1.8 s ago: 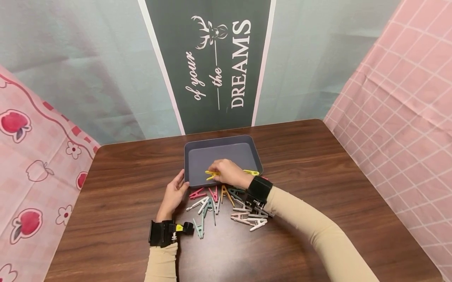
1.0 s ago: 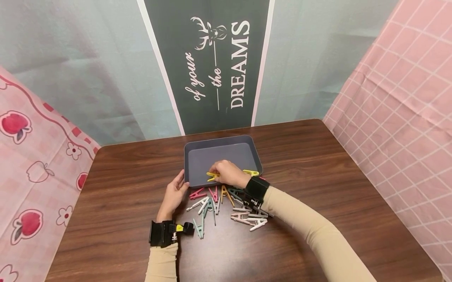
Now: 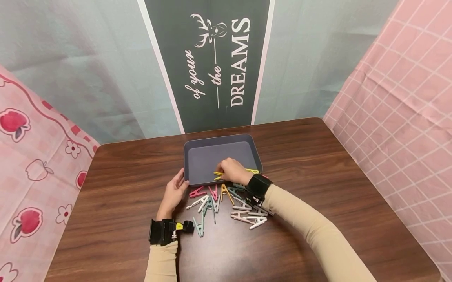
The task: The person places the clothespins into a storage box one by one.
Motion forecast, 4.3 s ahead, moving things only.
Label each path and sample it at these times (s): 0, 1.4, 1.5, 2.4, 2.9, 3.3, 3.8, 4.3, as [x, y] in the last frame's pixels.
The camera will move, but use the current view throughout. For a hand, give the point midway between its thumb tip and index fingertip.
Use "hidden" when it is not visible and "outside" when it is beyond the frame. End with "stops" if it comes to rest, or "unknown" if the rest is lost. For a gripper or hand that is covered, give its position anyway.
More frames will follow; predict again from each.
right hand: [223, 176] [230, 182] [231, 183] [246, 204] [252, 213] [259, 221] [261, 224] [258, 226]

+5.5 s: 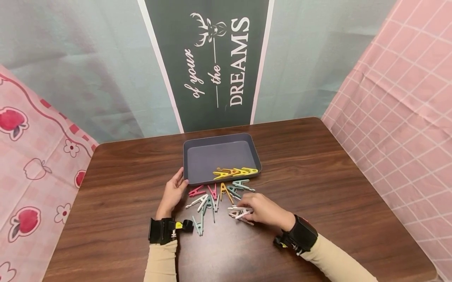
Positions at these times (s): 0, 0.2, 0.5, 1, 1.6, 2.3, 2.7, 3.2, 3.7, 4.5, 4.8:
white clothespin: [240, 212] [237, 211] [233, 206] [227, 199] [217, 180] [209, 171] [207, 172] stops
right hand: [244, 215] [240, 213] [236, 209] [230, 202] [220, 182] [212, 173] [210, 174] [208, 176] [212, 176] [213, 175] [209, 177]

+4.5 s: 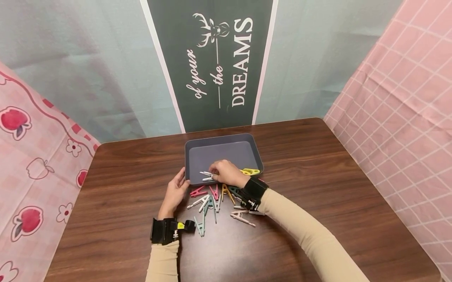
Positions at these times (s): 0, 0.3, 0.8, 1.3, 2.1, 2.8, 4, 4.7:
white clothespin: [201, 202] [201, 202] [201, 202] [201, 202] [200, 204] [199, 203] [200, 192] [199, 179]
right hand: [214, 176] [211, 178] [207, 183] [201, 195] [202, 206] [203, 206] [205, 194] [202, 182]

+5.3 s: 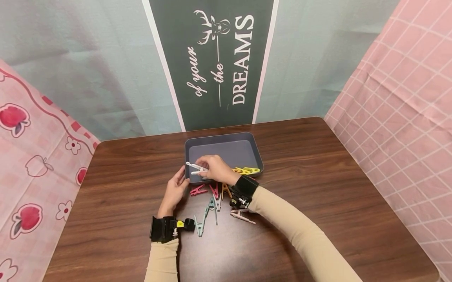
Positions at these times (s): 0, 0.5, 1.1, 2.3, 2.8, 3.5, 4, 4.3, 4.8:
right hand: [200, 171] [198, 172] [203, 176] [204, 182] [208, 199] [213, 220] [234, 217] [254, 202] [268, 203]

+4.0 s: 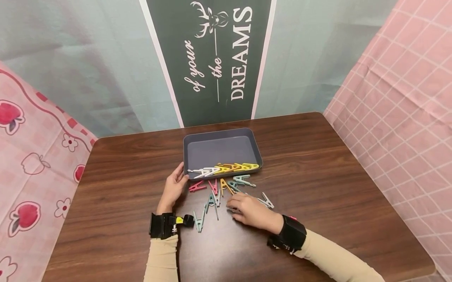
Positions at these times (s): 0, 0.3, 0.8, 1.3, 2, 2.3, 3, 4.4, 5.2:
gray clothespin: [267, 201] [266, 201] [266, 199] [264, 198] [263, 196] [263, 190] [258, 175] [249, 155] [249, 158]
right hand: [233, 213] [253, 199] [267, 199] [266, 197] [266, 197] [266, 191] [261, 176] [249, 156] [251, 159]

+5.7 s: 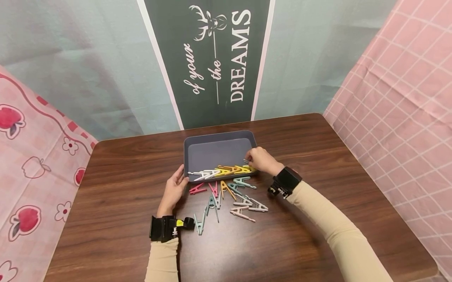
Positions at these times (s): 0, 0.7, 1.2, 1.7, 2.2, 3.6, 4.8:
gray clothespin: [258, 207] [258, 207] [258, 207] [258, 207] [257, 206] [256, 196] [249, 178]
right hand: [252, 161] [259, 164] [259, 182] [260, 199] [259, 208] [261, 198] [254, 180]

